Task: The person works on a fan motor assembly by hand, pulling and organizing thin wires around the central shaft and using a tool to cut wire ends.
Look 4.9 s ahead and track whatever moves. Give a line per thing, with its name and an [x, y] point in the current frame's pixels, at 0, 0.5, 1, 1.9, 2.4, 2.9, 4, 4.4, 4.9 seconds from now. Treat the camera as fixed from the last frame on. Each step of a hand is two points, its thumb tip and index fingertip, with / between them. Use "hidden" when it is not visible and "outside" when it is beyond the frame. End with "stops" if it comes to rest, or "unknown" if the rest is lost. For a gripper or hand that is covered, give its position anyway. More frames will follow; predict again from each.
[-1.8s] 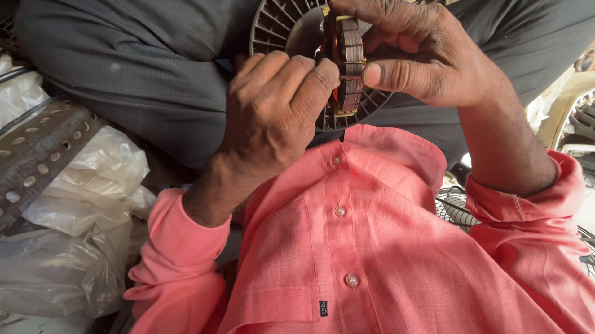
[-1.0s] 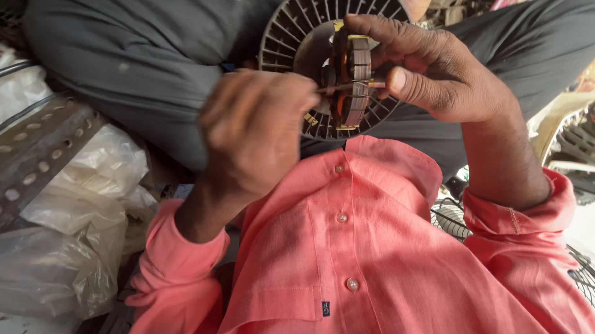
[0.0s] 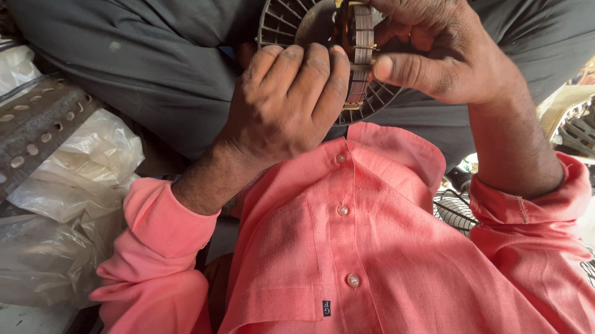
fan motor stator with copper windings and shaft: [360, 54] [365, 67] [363, 66] [354, 71] [355, 58] [353, 53] [355, 62] [357, 57] [352, 60]
flat metal blade tool: [358, 79] [359, 74] [331, 64] [347, 80] hidden hidden [322, 64] hidden hidden
left hand: [327, 74]/[331, 51] [331, 79]/[328, 80] [345, 71]/[341, 70] [334, 77]/[320, 76] [330, 74]/[318, 82] [332, 79]/[329, 60] [340, 77]/[335, 67] [341, 92]/[327, 81] [337, 89]/[320, 88]
right hand: [375, 79]/[348, 9] [393, 73]/outside [382, 78]/outside [372, 96]/[353, 9] [373, 85]/outside [370, 76]/outside [375, 84]/[353, 1] [371, 88]/[353, 5] [370, 87]/[352, 9]

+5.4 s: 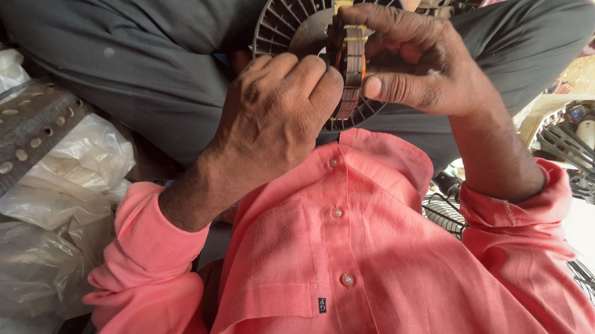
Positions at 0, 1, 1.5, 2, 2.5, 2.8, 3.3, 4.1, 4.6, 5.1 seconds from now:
flat metal blade tool: hidden [322, 68] [329, 82] [351, 84] [350, 87] hidden hidden [322, 67] [327, 69] [336, 82]
left hand: [330, 92]/[324, 85] [339, 83]/[332, 71] [320, 92]/[323, 79] [326, 79]/[325, 76] [324, 82]/[320, 82] [335, 81]/[320, 86] [330, 80]/[326, 68] [337, 78]/[333, 73] [338, 79]/[328, 78] [331, 85]/[325, 78]
right hand: [371, 92]/[350, 16] [369, 91]/[350, 9] [363, 109]/outside [373, 79]/[357, 7] [364, 84]/[353, 8] [369, 93]/[354, 4] [369, 84]/[358, 4] [371, 86]/[352, 3] [373, 89]/[357, 9] [367, 91]/[352, 10]

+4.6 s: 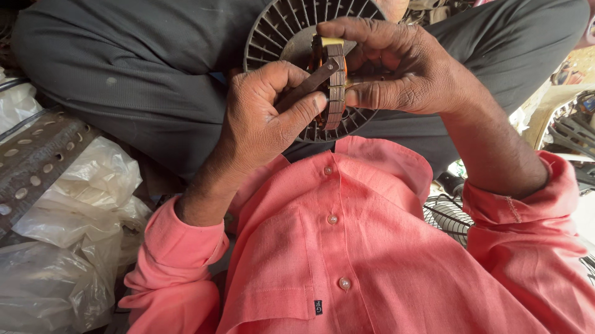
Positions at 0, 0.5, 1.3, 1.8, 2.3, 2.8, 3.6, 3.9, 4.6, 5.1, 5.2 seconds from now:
fan motor stator with copper windings and shaft: [335, 83] [326, 85] [327, 78] [326, 82] [330, 77] [324, 82] [324, 75] stops
flat metal blade tool: [308, 85] [313, 98] [284, 82] [263, 70] [304, 83] [231, 61] [298, 161] [274, 141] [290, 151] [298, 115] [314, 122]
left hand: [319, 94]/[309, 94] [310, 101]/[303, 95] [308, 98]/[303, 98] [270, 92]/[271, 89] [316, 93]/[310, 87] [257, 96]/[261, 89] [327, 120]/[334, 90] [321, 115]/[317, 105] [330, 116]/[326, 109] [330, 106]/[324, 102] [333, 109]/[328, 105]
right hand: [351, 101]/[328, 30] [345, 104]/[324, 30] [347, 99]/[321, 20] [353, 98]/[323, 30] [345, 98]/[328, 18] [339, 103]/[328, 26] stops

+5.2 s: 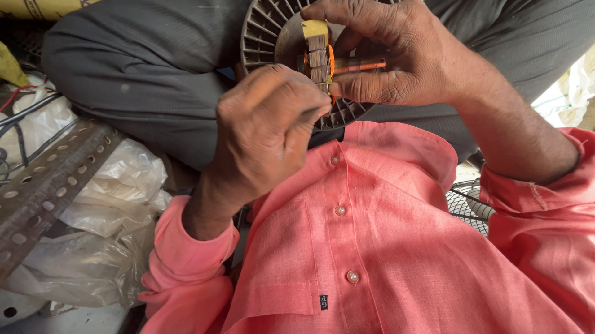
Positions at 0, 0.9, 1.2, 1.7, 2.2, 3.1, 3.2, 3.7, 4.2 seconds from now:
fan motor stator with copper windings and shaft: [319, 65] [321, 71] [322, 72] [321, 67] [319, 66] [332, 74] [330, 75] [321, 63] [321, 64]
flat metal blade tool: [305, 116] [290, 100] [319, 102] [314, 94] [316, 91] [320, 84] [324, 91] [312, 78] [311, 86]
left hand: [325, 101]/[317, 97] [269, 98]/[271, 84] [296, 100]/[294, 87] [291, 92]/[285, 96] [286, 88]/[283, 88] [303, 79]/[294, 78] [302, 89]/[297, 86] [295, 87]/[296, 71] [292, 89]/[297, 66]
right hand: [337, 97]/[316, 12] [344, 98]/[312, 14] [344, 98]/[314, 17] [347, 94]/[312, 9] [346, 88]/[313, 5] [351, 90]/[320, 11] [349, 90]/[318, 14] [340, 86]/[314, 1] [341, 81]/[315, 8]

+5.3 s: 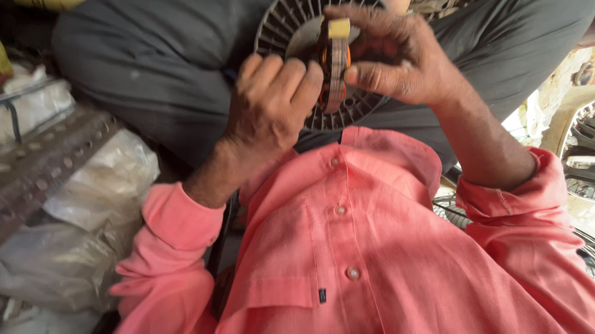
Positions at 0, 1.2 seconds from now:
left hand: [311, 82]/[314, 65] [318, 106]/[312, 92]
right hand: [352, 80]/[331, 16] [354, 107]/[343, 15]

